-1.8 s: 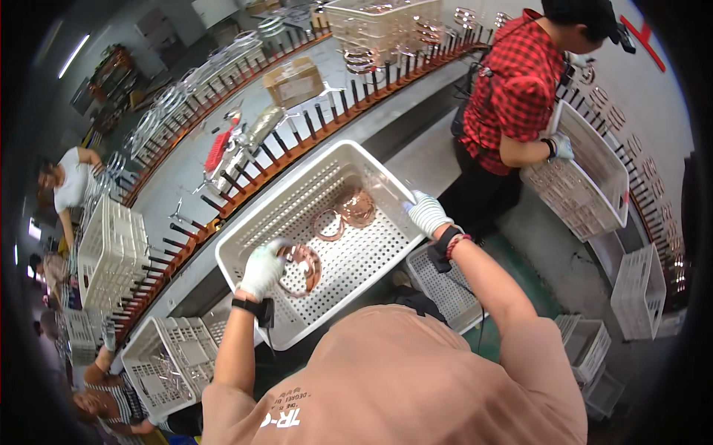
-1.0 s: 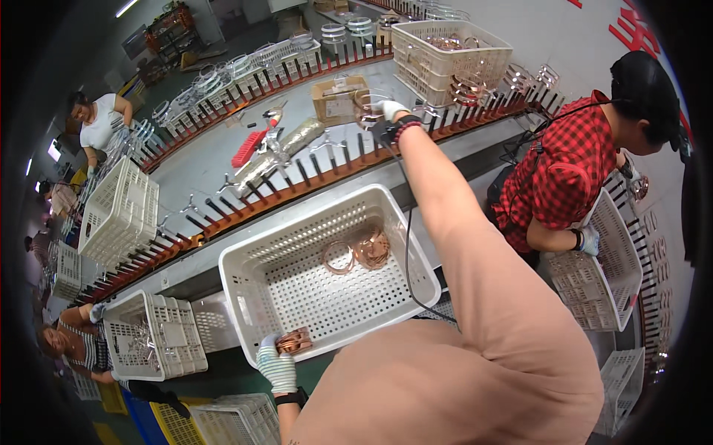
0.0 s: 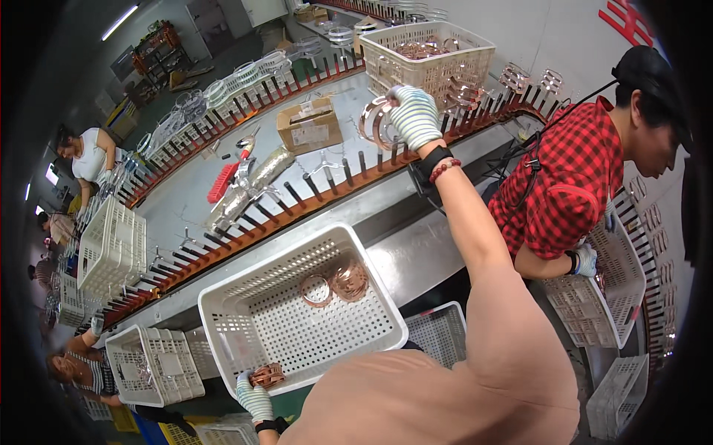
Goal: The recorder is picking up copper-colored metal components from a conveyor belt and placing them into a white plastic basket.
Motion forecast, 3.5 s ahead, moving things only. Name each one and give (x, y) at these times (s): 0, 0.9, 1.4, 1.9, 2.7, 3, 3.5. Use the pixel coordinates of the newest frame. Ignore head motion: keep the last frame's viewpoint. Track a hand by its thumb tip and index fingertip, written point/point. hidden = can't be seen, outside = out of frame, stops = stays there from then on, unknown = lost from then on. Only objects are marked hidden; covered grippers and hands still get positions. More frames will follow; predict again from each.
white perforated plastic basket: (303, 311) (302, 313) (296, 326) (281, 331) (279, 329) (293, 327) (311, 304)
small bunch of copper rings: (266, 376) (269, 385) (281, 366) (278, 360) (274, 365) (280, 366) (270, 371)
stack of copper rings: (382, 121) (403, 129) hidden hidden hidden (411, 108) (412, 158)
left hand: (254, 386)/(251, 374) (259, 388)/(256, 378) (272, 375)/(268, 368) (268, 364)/(263, 363) (262, 368)/(254, 361) (267, 373)/(262, 364) (258, 383)/(253, 369)
right hand: (395, 100)/(395, 95) (425, 113)/(430, 112) unknown

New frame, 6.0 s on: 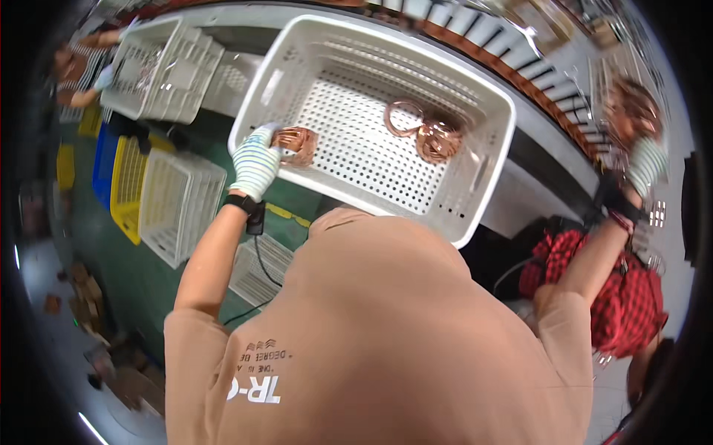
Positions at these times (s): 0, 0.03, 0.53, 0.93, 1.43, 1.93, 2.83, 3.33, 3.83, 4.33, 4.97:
white perforated plastic basket: (373, 128) (376, 130) (400, 124) (400, 124) (396, 125) (388, 127) (344, 120) (340, 113) (347, 134) (373, 140) (390, 134)
small bunch of copper rings: (294, 145) (297, 145) (328, 144) (337, 151) hidden hidden hidden hidden hidden hidden hidden
stack of copper rings: (632, 111) (620, 111) (355, 164) (356, 170) (403, 128) (409, 124) (415, 116) (408, 127) (420, 138) stops
left hand: (278, 143)/(280, 126) (278, 144)/(280, 129) (323, 138)/(323, 133) (341, 142)/(340, 132) (288, 137)/(291, 126) (277, 131)/(283, 122) (294, 132)/(288, 126) (298, 130)/(293, 128) (302, 148)/(307, 141) (292, 145)/(301, 138) outside
right hand: (641, 134)/(646, 116) (635, 132)/(642, 108) (365, 146)/(354, 125) (365, 150)/(360, 130) (414, 122)/(412, 104) (439, 111)/(437, 107) (410, 110)/(403, 110) (408, 98)/(400, 100) (348, 201)/(347, 182) (355, 215)/(361, 199) (348, 210)/(366, 194)

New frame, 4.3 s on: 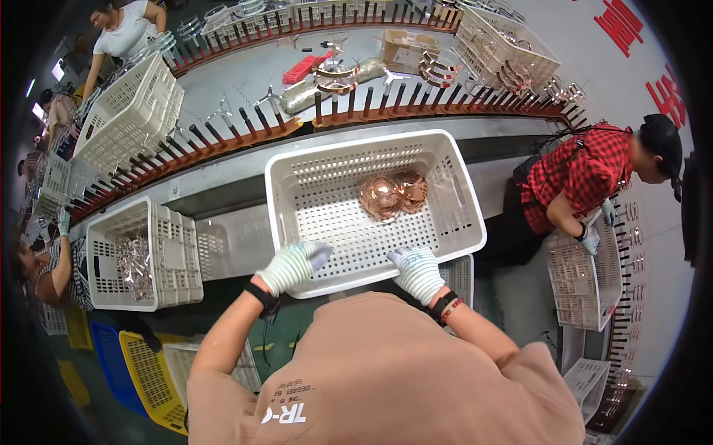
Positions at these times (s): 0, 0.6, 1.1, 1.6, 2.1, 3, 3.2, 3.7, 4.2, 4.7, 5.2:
white perforated plastic basket: (374, 211) (378, 202) (392, 204) (411, 202) (399, 200) (336, 207) (339, 206) (369, 198) (400, 212) (420, 209) (409, 212)
stack of copper rings: (336, 77) (288, 79) (376, 76) (419, 55) (407, 74) (335, 239) (347, 242) (364, 239) (391, 146) (372, 90) (405, 64)
left hand: (325, 256)/(325, 250) (280, 72)/(274, 74) (365, 65)/(369, 69) (406, 40)/(407, 41) (403, 71)/(400, 68) (330, 236)/(325, 232) (339, 234)/(333, 229) (354, 228)/(355, 224) (371, 136)/(375, 125) (344, 74)/(350, 78) (420, 59)/(415, 67)
right hand: (399, 273)/(394, 260) (393, 273)/(395, 253) (400, 266)/(402, 254) (410, 265)/(409, 258) (395, 271)/(390, 257) (357, 242)/(340, 231) (356, 237)/(338, 227) (394, 228)/(379, 215) (417, 273)/(414, 261) (421, 264)/(419, 259) (423, 261)/(425, 260)

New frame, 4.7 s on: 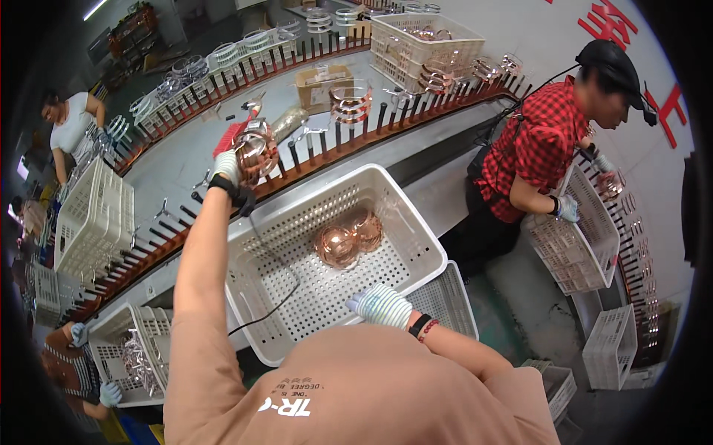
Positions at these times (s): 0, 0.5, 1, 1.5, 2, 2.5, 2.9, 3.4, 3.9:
white perforated plastic basket: (332, 261) (324, 267) (333, 252) (349, 247) (334, 253) (330, 249) (348, 238) (337, 249) (353, 237)
stack of copper rings: (254, 154) (283, 106) (337, 80) (364, 96) (407, 42) (362, 62) (462, 38) (415, 53) (438, 67)
left hand: (227, 146)/(235, 147) (299, 97)/(297, 106) (307, 74)/(310, 72) (334, 94)/(332, 100) (370, 45)/(368, 48) (343, 74)/(346, 81) (408, 31)/(412, 34) (394, 48)/(388, 50) (390, 62)/(393, 68)
right hand: (356, 311)/(354, 306) (358, 307)/(362, 305) (358, 305)/(358, 303) (355, 304)/(355, 304) (356, 307)/(357, 305) (353, 312)/(345, 309) (367, 298)/(365, 298) (352, 309)/(347, 310) (365, 300)/(361, 303)

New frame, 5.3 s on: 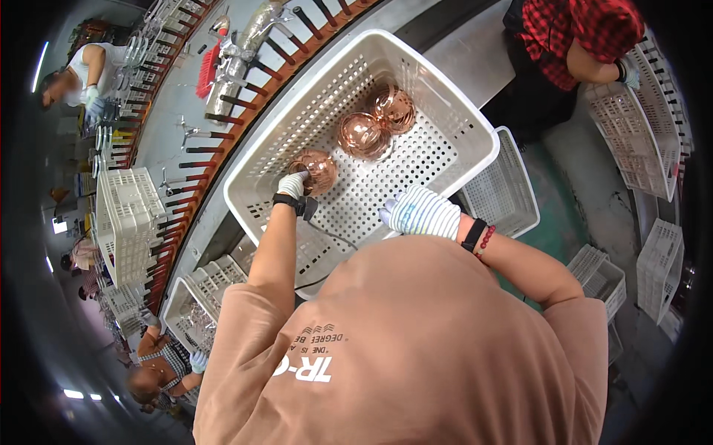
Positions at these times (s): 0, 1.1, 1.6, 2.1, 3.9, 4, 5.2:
white perforated plastic basket: (362, 156) (361, 155) (366, 156) (360, 157) (355, 157) (359, 157) (371, 135)
stack of copper rings: (314, 172) (335, 165) stops
small bunch of copper rings: hidden outside outside outside (332, 156) (335, 154) (331, 160)
left hand: (309, 174)/(308, 174) (307, 42)/(310, 35) outside outside (317, 147)/(318, 144) (315, 147)/(314, 146) (295, 178)/(293, 184)
right hand: (394, 217)/(396, 213) (391, 212)/(402, 212) (391, 212)/(395, 209) (390, 228)/(386, 221) (411, 212)/(391, 185) (407, 206)/(389, 178) outside

